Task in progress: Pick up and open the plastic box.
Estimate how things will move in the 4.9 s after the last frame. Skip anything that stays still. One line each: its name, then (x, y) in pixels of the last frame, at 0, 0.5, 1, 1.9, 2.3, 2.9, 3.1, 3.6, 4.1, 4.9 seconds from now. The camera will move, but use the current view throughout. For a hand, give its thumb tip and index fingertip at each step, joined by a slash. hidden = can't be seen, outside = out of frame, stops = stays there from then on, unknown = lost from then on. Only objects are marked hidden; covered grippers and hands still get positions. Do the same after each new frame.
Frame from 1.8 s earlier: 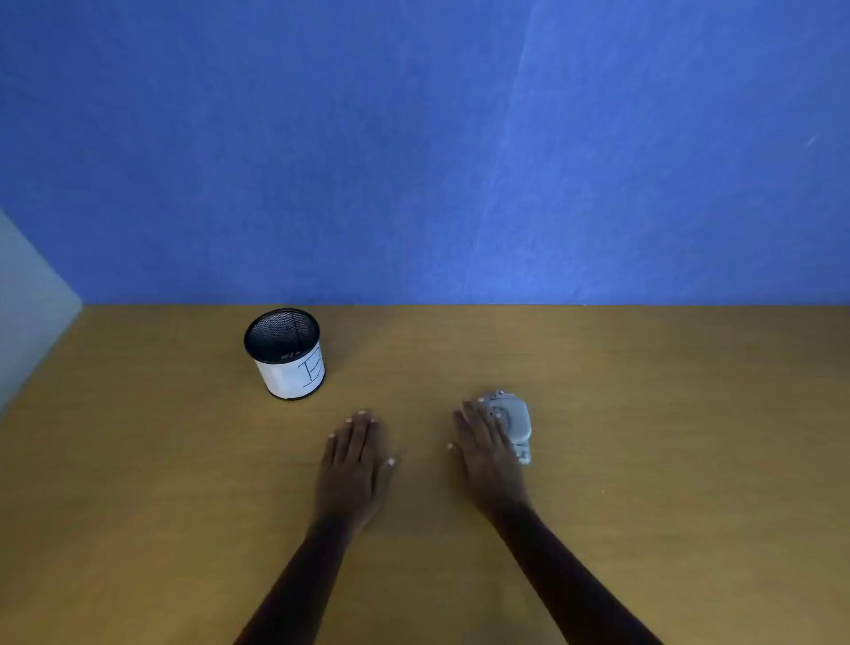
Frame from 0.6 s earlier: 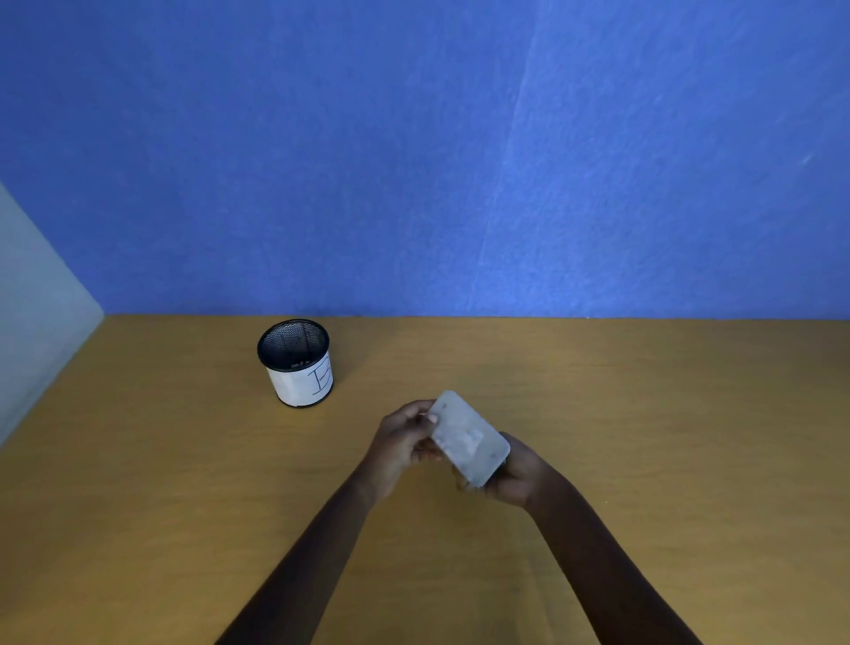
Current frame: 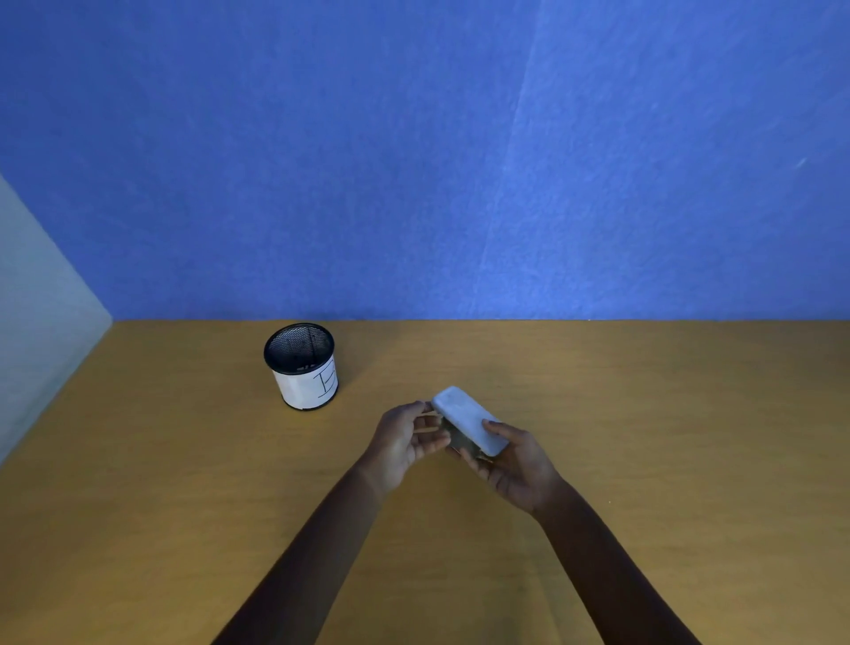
grey hole punch (box lid): (464, 439) (469, 419) (433, 432) (429, 443) (408, 420) (413, 422) (427, 430) (430, 433) (461, 398) (464, 390)
left hand: (425, 400)/(445, 410) (417, 401)/(444, 420) (419, 396)/(451, 406) (406, 387)/(436, 413) (378, 381)/(405, 394) (385, 385)/(419, 398) (401, 393)/(430, 408) (400, 402)/(429, 410) (441, 407)/(461, 397) (445, 419)/(462, 393)
right hand: (475, 422)/(462, 423) (468, 427)/(466, 415) (424, 474)/(411, 422) (450, 397)/(434, 411) (437, 425)/(415, 434) (448, 431)/(424, 433) (438, 402)/(425, 408) (427, 418)/(415, 419) (463, 380)/(449, 371) (467, 371)/(455, 372)

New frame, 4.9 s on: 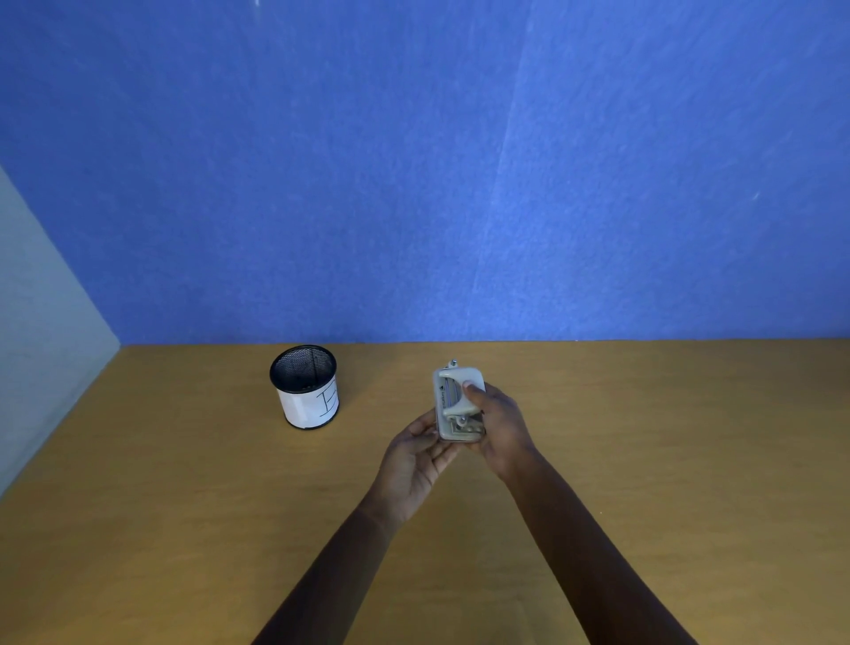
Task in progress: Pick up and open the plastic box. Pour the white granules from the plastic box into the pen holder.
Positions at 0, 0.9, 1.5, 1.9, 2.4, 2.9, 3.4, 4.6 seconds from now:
grey hole punch (box lid): (460, 403) (435, 435) (455, 406) (465, 407) (485, 431) (497, 458) (500, 458) (504, 441)
translucent plastic tray: hidden hidden (425, 431) (425, 433) (411, 437) (407, 438) (410, 436) (403, 405)
left hand: (443, 431)/(458, 406) (401, 412)/(444, 411) (397, 404)/(443, 404) (398, 409)/(437, 408) (383, 412)/(423, 410) (383, 414)/(419, 411) (383, 415)/(417, 408) (351, 426)/(344, 414)
right hand: (462, 385)/(451, 386) (437, 419)/(436, 419) (464, 401)/(455, 404) (471, 424)/(473, 413) (501, 421)/(490, 422) (512, 445)/(510, 444) (514, 446)/(515, 443) (422, 403)/(395, 411)

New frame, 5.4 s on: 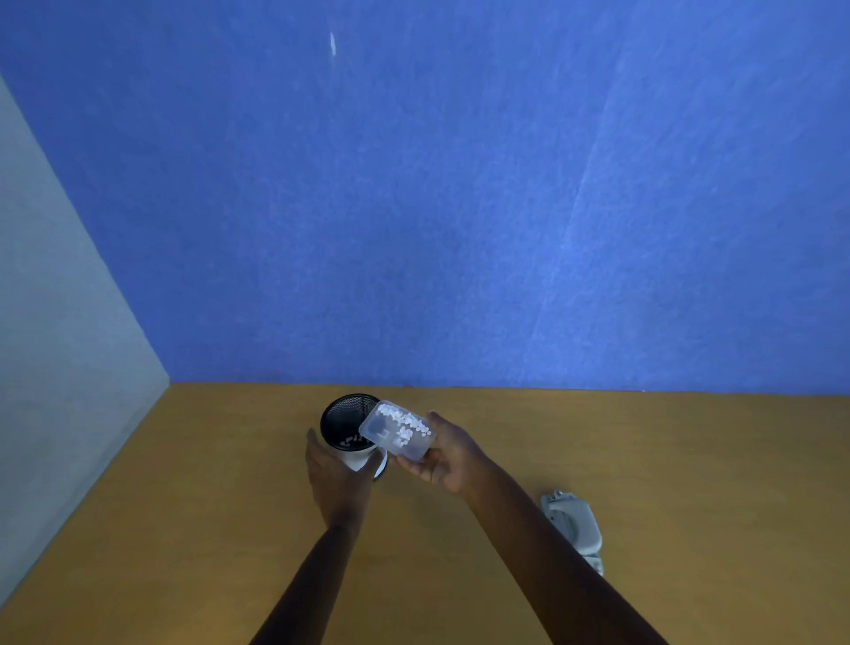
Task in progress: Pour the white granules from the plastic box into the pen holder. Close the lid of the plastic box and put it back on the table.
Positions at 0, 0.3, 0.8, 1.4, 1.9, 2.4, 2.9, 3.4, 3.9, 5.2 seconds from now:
translucent plastic tray: (397, 431) (380, 422) (376, 419) (361, 422) (350, 423) (351, 426) (372, 407) (369, 412) (383, 411) (473, 502)
left hand: (383, 452)/(316, 430) (387, 448)/(324, 420) (386, 448)/(328, 421) (384, 448)/(326, 422) (384, 448)/(327, 423) (386, 448)/(325, 423) (384, 447)/(325, 422) (384, 447)/(323, 422) (380, 453)/(326, 432) (460, 491)/(474, 489)
right hand: (420, 413)/(404, 430) (399, 406)/(391, 422) (377, 396)/(384, 402) (362, 389)/(369, 410) (368, 410)/(370, 408) (365, 407)/(359, 411) (398, 411)/(394, 406) (409, 418)/(398, 407) (410, 432)/(407, 421) (587, 527)/(597, 511)

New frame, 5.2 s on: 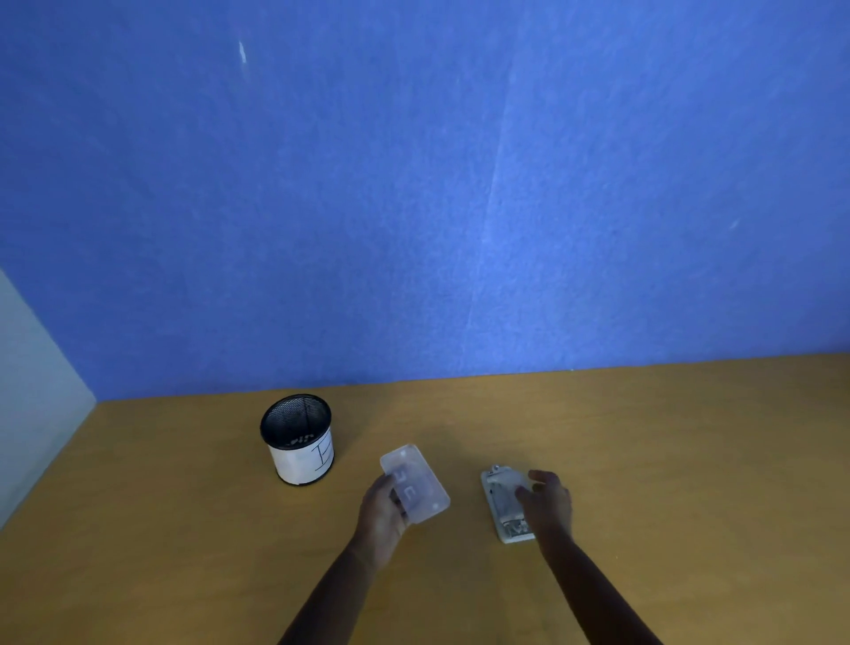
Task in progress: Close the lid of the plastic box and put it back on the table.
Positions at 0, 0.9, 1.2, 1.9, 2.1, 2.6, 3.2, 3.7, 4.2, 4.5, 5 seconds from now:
grey hole punch (box lid): (507, 504) (435, 484) (435, 487) (432, 486) (423, 488) (423, 488) (416, 489) (427, 486) (433, 492) (439, 491) (460, 467)
left hand: (401, 475)/(414, 471) (424, 473)/(444, 478) (420, 472)/(438, 474) (409, 468)/(436, 478) (386, 448)/(433, 455) (389, 446)/(428, 443) (385, 453)/(420, 450) (387, 444)/(424, 444) (398, 445)/(436, 458) (405, 444)/(442, 457) (439, 497)/(445, 491)
right hand: (520, 494)/(531, 480) (446, 474)/(441, 472) (448, 480)/(442, 478) (442, 481)/(438, 478) (437, 486)/(432, 479) (437, 485)/(429, 480) (451, 489)/(443, 492) (449, 505)/(445, 507) (436, 462)/(425, 469) (434, 478)/(428, 470) (465, 458)/(463, 460)

